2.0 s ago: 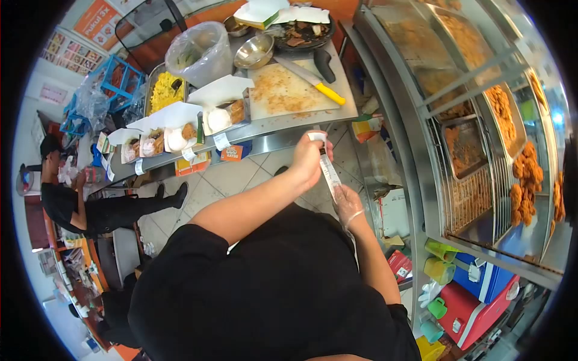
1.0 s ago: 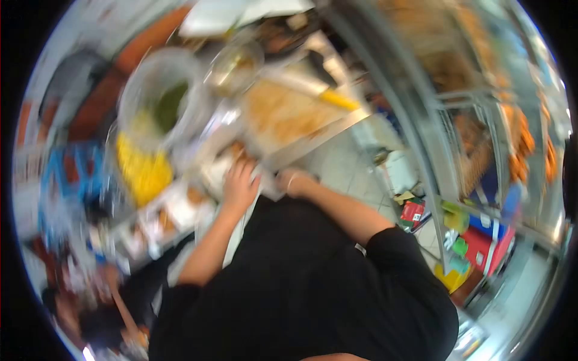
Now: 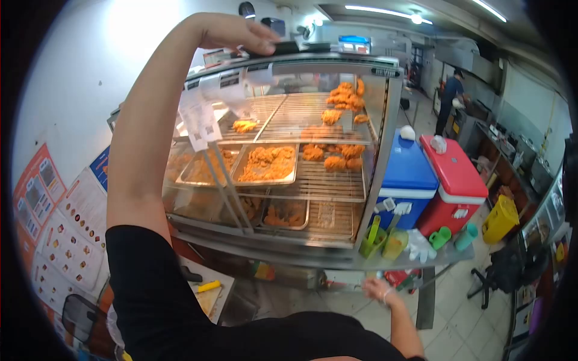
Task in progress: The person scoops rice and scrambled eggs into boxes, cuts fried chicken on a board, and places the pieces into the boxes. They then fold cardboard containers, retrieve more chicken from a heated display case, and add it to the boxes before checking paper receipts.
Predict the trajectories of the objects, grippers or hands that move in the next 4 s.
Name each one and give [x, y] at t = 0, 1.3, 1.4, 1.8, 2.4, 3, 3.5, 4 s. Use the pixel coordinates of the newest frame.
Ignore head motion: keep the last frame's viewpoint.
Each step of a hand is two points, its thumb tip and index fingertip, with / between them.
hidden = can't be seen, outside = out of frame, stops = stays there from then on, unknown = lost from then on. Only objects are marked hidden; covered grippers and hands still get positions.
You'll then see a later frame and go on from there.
red and green cardboard box: hidden hidden [425, 100] [356, 322] [331, 342] hidden hidden [499, 356]
left hand: [269, 45]/[273, 38] [269, 2]/outside [345, 104]/[348, 98] [319, 334]/[325, 327] [292, 318]/[313, 319] outside unknown
right hand: [364, 284]/[363, 283] [415, 260]/[404, 257] [452, 263]/[429, 251] [382, 347]/[391, 339] outside/[363, 355] unknown

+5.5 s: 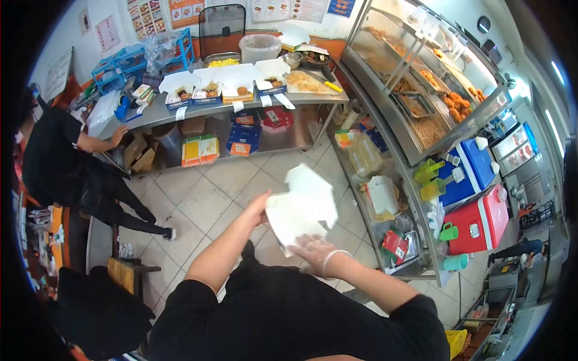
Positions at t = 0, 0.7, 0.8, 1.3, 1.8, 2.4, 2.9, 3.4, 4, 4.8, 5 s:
red and green cardboard box: [300, 212] [285, 215] [289, 207] [328, 174] [333, 134] [292, 29] hidden hidden [295, 30] stops
red and green cardboard box: hidden hidden hidden hidden hidden hidden hidden [475, 41] [470, 33] [480, 33] [451, 40]
left hand: [271, 188]/[278, 197] [256, 197]/[256, 190] [268, 192]/[270, 186] [326, 150]/[321, 152] [335, 105]/[331, 111] [322, 23]/[323, 19] [457, 24]/[461, 25] [473, 38]/[476, 41] [476, 34]/[475, 38] [468, 31]/[467, 24] [429, 23]/[430, 19]
right hand: [300, 254]/[293, 240] [274, 211]/[273, 212] [279, 202]/[278, 202] [343, 141]/[342, 137] [343, 105]/[344, 104] [368, 78]/[365, 80] [451, 57]/[452, 52] [477, 65]/[477, 61] [474, 39]/[475, 35] [486, 42]/[486, 41] [448, 61]/[453, 62]

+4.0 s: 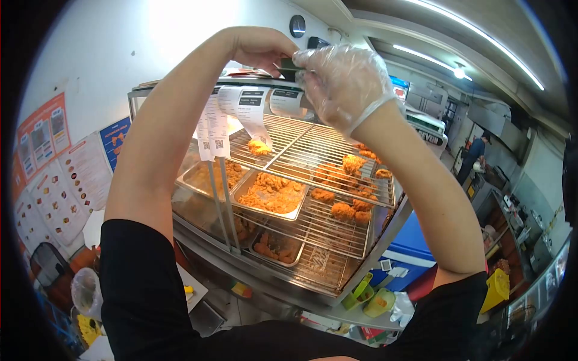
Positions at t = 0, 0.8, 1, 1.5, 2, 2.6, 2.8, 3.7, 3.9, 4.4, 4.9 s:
red and green cardboard box: [289, 67] [332, 48] [243, 169] [171, 351] [150, 349] [158, 349] [182, 343] [241, 316] [243, 304] [262, 336] [234, 327]
left hand: [306, 54]/[306, 66] [277, 95]/[256, 58] [156, 181]/[164, 146] [168, 347]/[163, 332] [145, 358]/[137, 346] [156, 359]/[149, 346] outside/[161, 349] [255, 334]/[235, 322] [204, 287]/[208, 286] [235, 340]/[248, 334] [209, 332]/[206, 327]
right hand: [310, 77]/[307, 62] [365, 68]/[356, 58] [278, 239]/[291, 216] [201, 345]/[201, 341] [156, 348]/[157, 341] [176, 347]/[169, 343] [227, 336]/[216, 337] [259, 308]/[259, 319] [244, 341]/[235, 321] [272, 348]/[261, 348] [246, 346]/[235, 338]

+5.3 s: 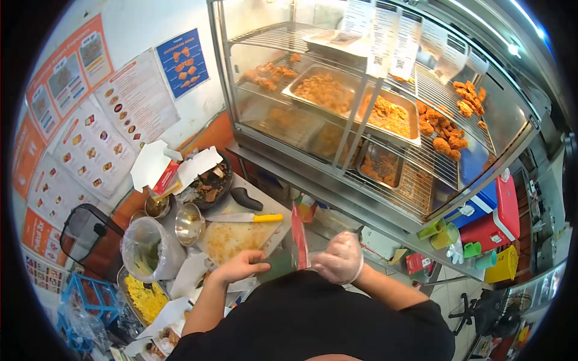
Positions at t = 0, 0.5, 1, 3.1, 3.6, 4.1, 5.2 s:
red and green cardboard box: [287, 253] [261, 266] [131, 156] hidden [134, 196] stops
red and green cardboard box: hidden hidden hidden hidden [555, 138] [421, 270] [225, 351]
left hand: [268, 263]/[268, 265] [241, 276]/[243, 273] [152, 157]/[141, 149] unknown
right hand: [313, 262]/[308, 249] [256, 268]/[248, 257] [280, 245]/[274, 242] unknown

